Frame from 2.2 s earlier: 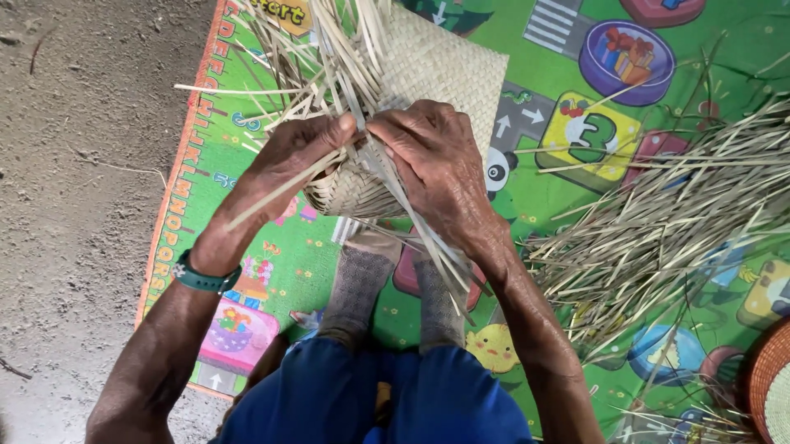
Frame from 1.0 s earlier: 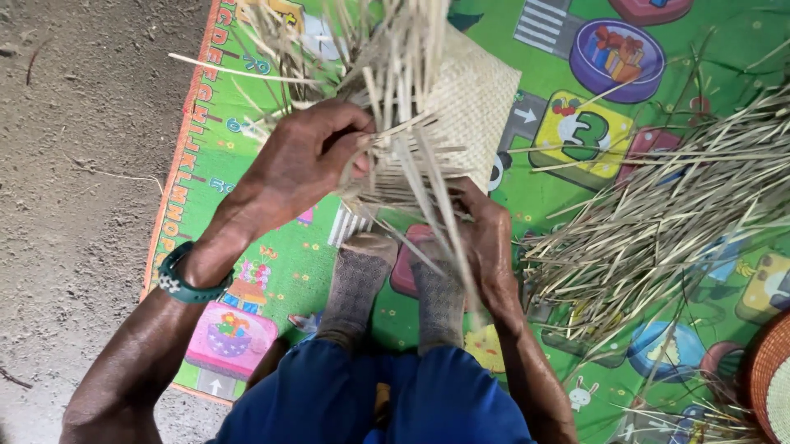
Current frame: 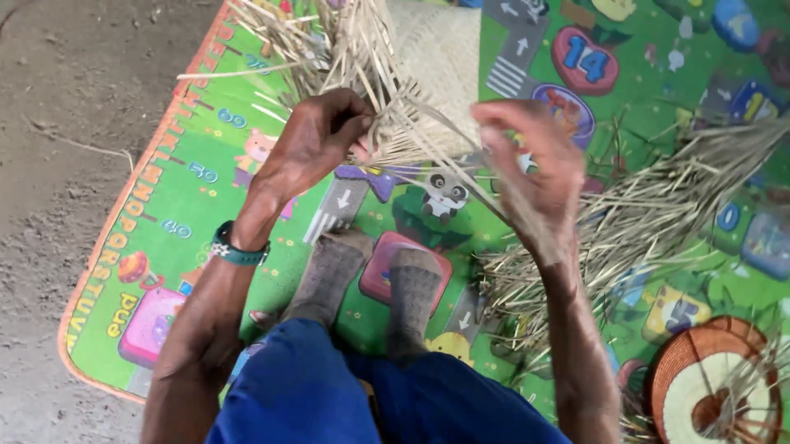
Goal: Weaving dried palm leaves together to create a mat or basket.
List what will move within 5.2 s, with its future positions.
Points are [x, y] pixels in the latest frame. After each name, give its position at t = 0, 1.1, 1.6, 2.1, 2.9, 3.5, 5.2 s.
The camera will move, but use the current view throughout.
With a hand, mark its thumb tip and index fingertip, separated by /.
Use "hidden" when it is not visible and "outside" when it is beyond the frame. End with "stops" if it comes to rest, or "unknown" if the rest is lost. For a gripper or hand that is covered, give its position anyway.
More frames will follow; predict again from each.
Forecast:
partly woven palm leaf basket: [405, 76] [386, 79] [373, 72] [362, 54] [365, 47] [368, 47] [412, 58]
left hand: [362, 123]/[368, 124] [349, 156]/[357, 142] [339, 148]/[347, 143] [346, 149]/[345, 141] [359, 146]/[353, 131] [348, 134]/[351, 134] unknown
right hand: [486, 125]/[479, 107] [362, 133]/[365, 139] [356, 130]/[326, 134] [343, 120]/[308, 116] [365, 111]/[370, 113] [377, 109]/[380, 110] [380, 113]/[373, 115]

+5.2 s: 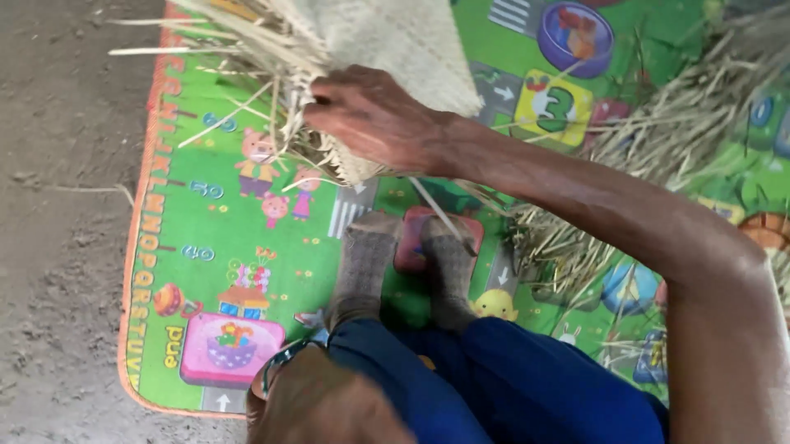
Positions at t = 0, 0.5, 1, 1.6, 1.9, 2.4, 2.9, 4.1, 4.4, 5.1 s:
partly woven palm leaf basket: [370, 59] [365, 62] [364, 63] [353, 60] [353, 59] [356, 60] [352, 59] [355, 62] [352, 56] [351, 53]
right hand: [338, 117]/[333, 120] [330, 121]/[329, 123] [331, 124]/[325, 127] [329, 129]/[330, 131] [328, 130]/[328, 131] [327, 129]/[327, 134] [324, 130]/[333, 134] [350, 157]/[342, 149] [350, 125]/[348, 117] [335, 135]/[345, 127]

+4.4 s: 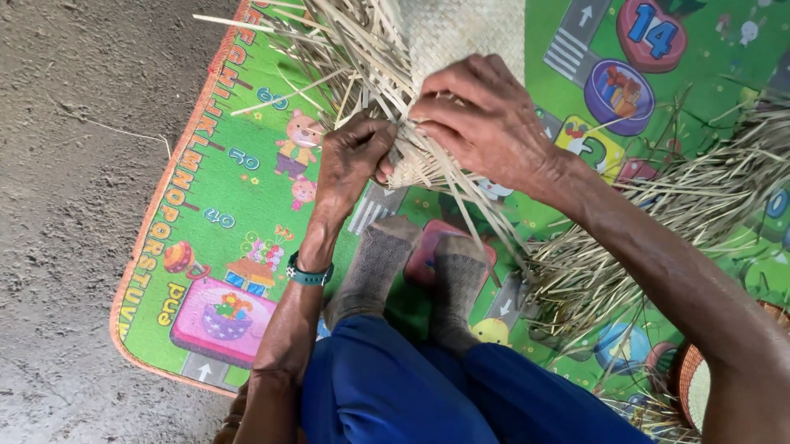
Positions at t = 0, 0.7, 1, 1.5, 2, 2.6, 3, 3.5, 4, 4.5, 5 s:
left hand: [394, 133]/[398, 133] [393, 138]/[399, 138] [383, 137]/[390, 136] [395, 140]/[397, 132] [395, 150]/[395, 142] [392, 143]/[393, 138] [392, 141]/[392, 144] [394, 144]/[394, 137] [401, 144]/[395, 132] [397, 135]/[389, 134] [392, 129]/[388, 125]
right hand: [421, 122]/[423, 114] [405, 129]/[416, 123] [422, 123]/[409, 121] [404, 114]/[405, 118] [394, 128]/[391, 127] [406, 99]/[419, 108] [401, 116]/[408, 109] [407, 136]/[407, 134] [400, 102]/[403, 111] [399, 124]/[396, 115] [413, 147]/[430, 154]

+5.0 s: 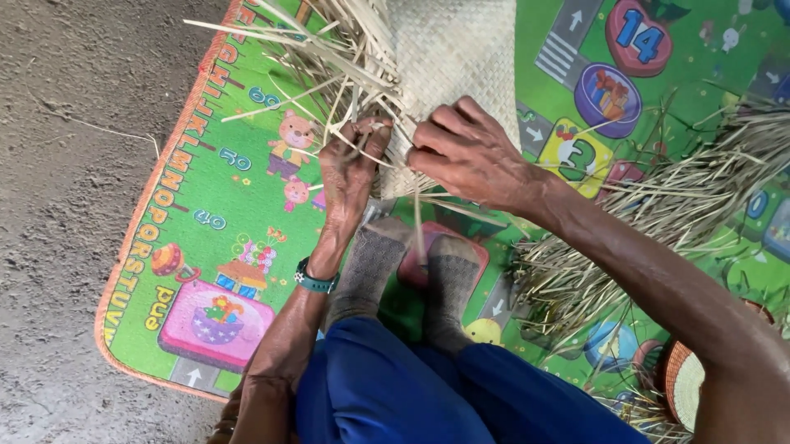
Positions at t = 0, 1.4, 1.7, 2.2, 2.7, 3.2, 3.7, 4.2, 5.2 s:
left hand: [387, 134]/[383, 130] [399, 137]/[387, 156] [396, 137]/[396, 138] [396, 142]/[391, 149] [403, 139]/[387, 149] [395, 136]/[387, 150] [404, 144]/[398, 127] [390, 136]/[379, 150] [395, 135]/[395, 135]
right hand: [409, 152]/[425, 160] [409, 124]/[404, 116] [418, 129]/[418, 119] [418, 124]/[410, 126] [394, 110]/[400, 117] [415, 89]/[409, 92] [410, 118]/[396, 118] [385, 117]/[391, 114] [433, 152]/[432, 156]

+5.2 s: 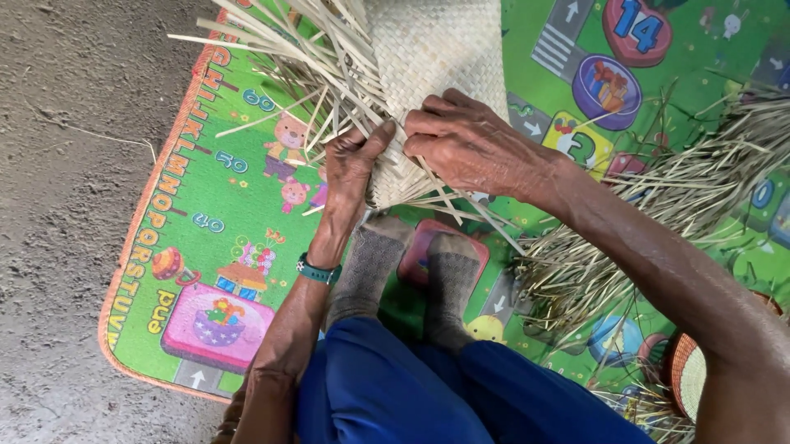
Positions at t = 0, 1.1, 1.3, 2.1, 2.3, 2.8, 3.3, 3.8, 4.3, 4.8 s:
partly woven palm leaf basket: [413, 68] [410, 70] [410, 69] [417, 83] [415, 84] [413, 86] [410, 67] [419, 68] stops
left hand: [391, 131]/[390, 132] [402, 138]/[381, 137] [397, 131]/[360, 118] [388, 136]/[382, 154] [388, 139]/[383, 151] [387, 138]/[378, 156] [378, 155]/[377, 146] [378, 155]/[382, 154] [404, 158]/[392, 136] [359, 142]/[361, 141]
right hand: [428, 148]/[427, 151] [420, 137]/[386, 114] [398, 146]/[409, 132] [368, 212]/[363, 209] [370, 224]/[360, 215] [368, 222]/[360, 220] [367, 137]/[350, 136] [399, 135]/[387, 132] [399, 115]/[393, 116] [393, 133]/[388, 138]

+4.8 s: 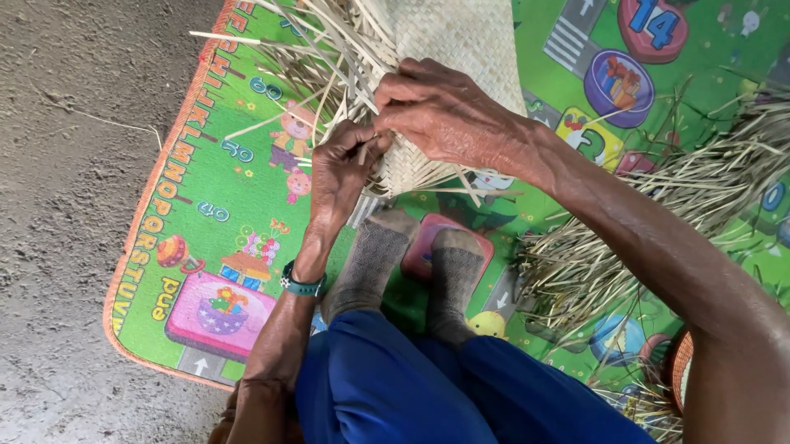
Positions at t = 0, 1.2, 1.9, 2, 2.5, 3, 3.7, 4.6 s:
left hand: [365, 138]/[367, 137] [392, 140]/[387, 133] [381, 134]/[385, 135] [378, 137]/[380, 135] [374, 137]/[371, 126] [374, 138]/[387, 131] [388, 141]/[391, 135] [387, 140]/[393, 145]
right hand: [400, 129]/[395, 135] [404, 102]/[407, 105] [413, 90]/[415, 92] [412, 92]/[417, 92] [385, 108]/[377, 100] [384, 111]/[378, 109] [393, 112]/[398, 114] [387, 116]/[394, 119]

